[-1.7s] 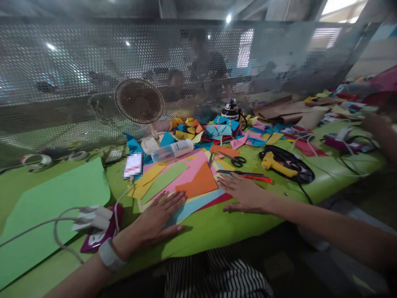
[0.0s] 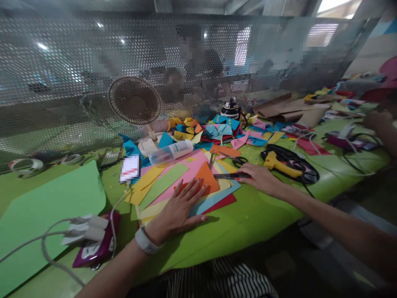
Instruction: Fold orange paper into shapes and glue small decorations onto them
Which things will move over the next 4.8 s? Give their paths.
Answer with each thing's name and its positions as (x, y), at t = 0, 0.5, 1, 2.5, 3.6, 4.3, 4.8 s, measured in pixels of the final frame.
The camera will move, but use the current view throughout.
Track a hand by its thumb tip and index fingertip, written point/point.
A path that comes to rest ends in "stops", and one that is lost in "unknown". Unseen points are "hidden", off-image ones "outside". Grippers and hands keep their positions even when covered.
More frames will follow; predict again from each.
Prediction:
orange paper triangle: (206, 180) (206, 179) hidden (204, 182) (204, 183) (202, 184) (200, 185)
red and black utility knife: (239, 175) (241, 184) (235, 186) (227, 191) (219, 198) (215, 201) (211, 204)
right hand: (238, 179)/(236, 175) (238, 189)/(231, 184) (237, 191)/(230, 185) (231, 195)/(224, 190) (222, 202)/(215, 197) (217, 204)/(211, 199) (212, 208)/(205, 202)

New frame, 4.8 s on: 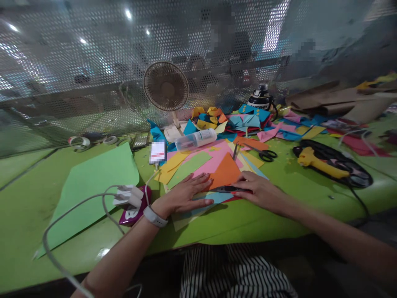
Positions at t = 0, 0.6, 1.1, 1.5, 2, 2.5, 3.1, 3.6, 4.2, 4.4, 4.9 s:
orange paper triangle: (225, 171) (224, 172) (224, 173) (223, 170) (226, 169) (224, 176) (231, 196) (210, 176) stops
red and black utility knife: (236, 190) (275, 162) (287, 170) stops
orange paper strip: hidden hidden hidden (234, 179) (258, 147) (264, 150) stops
left hand: (211, 204)/(216, 181) (209, 188)/(205, 173) (203, 178)/(202, 178) (212, 191)/(212, 173) (214, 200)/(219, 179) (219, 213)/(226, 187) (211, 198)/(223, 192) (207, 188)/(207, 187) (209, 185)/(209, 187) (209, 185)/(207, 187) (201, 187)/(197, 189)
right hand: (237, 194)/(229, 188) (278, 168)/(274, 164) (232, 168)/(229, 163) (226, 184)/(221, 168) (257, 140)/(260, 138) (228, 169)/(236, 166) (222, 178)/(220, 175) (222, 189)/(218, 187) (218, 185)/(221, 186) (219, 184)/(222, 185) (221, 183)/(225, 184)

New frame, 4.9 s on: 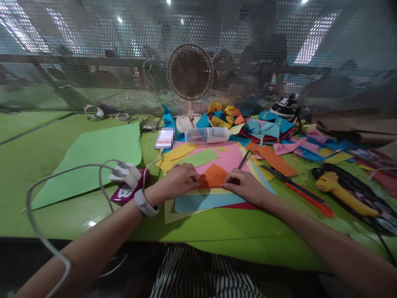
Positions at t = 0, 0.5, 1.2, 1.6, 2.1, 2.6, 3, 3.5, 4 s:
orange paper triangle: (214, 175) (213, 177) (218, 171) (219, 172) (223, 173) (217, 168) (218, 172) (213, 175) (222, 170)
left hand: (201, 184)/(196, 185) (191, 183)/(190, 185) (212, 180)/(209, 182) (214, 178)/(208, 180) (214, 178)/(209, 180) (212, 179)/(209, 179) (211, 179)/(207, 180) (197, 177)/(190, 180) (221, 200)/(221, 176)
right hand: (223, 185)/(227, 188) (224, 186)/(227, 188) (223, 183)/(227, 185) (234, 184)/(237, 185) (249, 185)/(254, 187) (215, 210)/(217, 176) (216, 211)/(217, 180) stops

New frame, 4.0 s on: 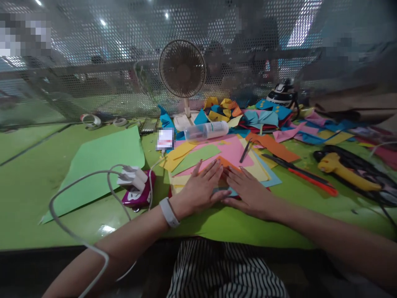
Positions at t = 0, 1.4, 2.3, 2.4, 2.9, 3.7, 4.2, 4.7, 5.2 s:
left hand: (227, 192)/(225, 169) (226, 197)/(223, 170) (228, 198)/(223, 171) (228, 198)/(223, 170) (213, 204)/(206, 172) (254, 218)/(225, 174) (228, 208)/(205, 174) (217, 179)/(216, 180) (218, 175)/(216, 176)
right hand: (223, 203)/(221, 175) (230, 200)/(229, 168) (240, 208)/(232, 174) (245, 206)/(237, 173) (252, 205)/(244, 172) (251, 205)/(243, 174) (254, 186)/(247, 169) (237, 178)/(237, 175) (241, 173)/(240, 175)

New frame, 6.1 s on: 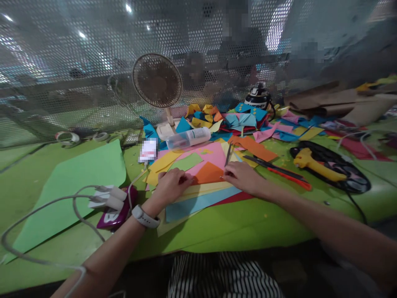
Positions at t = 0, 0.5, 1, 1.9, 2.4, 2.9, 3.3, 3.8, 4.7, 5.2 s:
left hand: (194, 179)/(187, 182) (220, 210)/(218, 178) (221, 209)/(218, 178) (221, 208)/(218, 179) (220, 209)/(217, 178) (205, 212)/(200, 179) (238, 203)/(220, 170) (218, 212)/(199, 177) (210, 213)/(194, 177) (206, 183)/(196, 161)
right hand: (222, 177)/(227, 178) (222, 178)/(228, 180) (223, 178)/(228, 180) (213, 202)/(213, 176) (219, 204)/(219, 175) (233, 204)/(231, 174) (236, 201)/(231, 176) (235, 203)/(231, 176) (238, 175)/(228, 160) (221, 184)/(227, 180)

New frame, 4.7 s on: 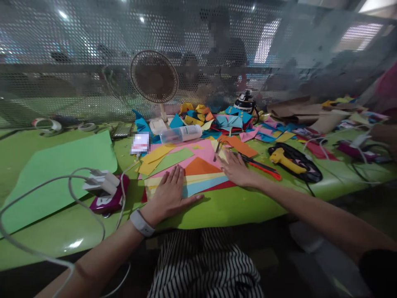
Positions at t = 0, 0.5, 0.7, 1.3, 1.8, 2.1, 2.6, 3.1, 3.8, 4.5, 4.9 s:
orange paper triangle: (199, 167) (200, 167) (195, 153) (200, 161) (196, 165) (196, 163) (195, 163) (197, 164) (196, 164) (204, 175) (203, 178)
left hand: (199, 199)/(185, 168) (196, 170)/(188, 153) (195, 162)/(191, 173) (196, 162)/(196, 168) (195, 164)/(192, 162) (193, 162)/(189, 162) (193, 162)/(190, 160) (193, 162)/(188, 166) (192, 160)/(192, 159) (199, 171)/(198, 181) (200, 173)/(195, 183)
right hand: (224, 169)/(216, 155) (209, 175)/(215, 172) (205, 163)/(212, 165) (205, 153)/(208, 156) (201, 163)/(202, 166) (203, 158)/(204, 165) (204, 155)/(205, 163) (205, 155)/(206, 162) (205, 158)/(209, 167) (203, 160)/(204, 162) (203, 163)/(205, 163)

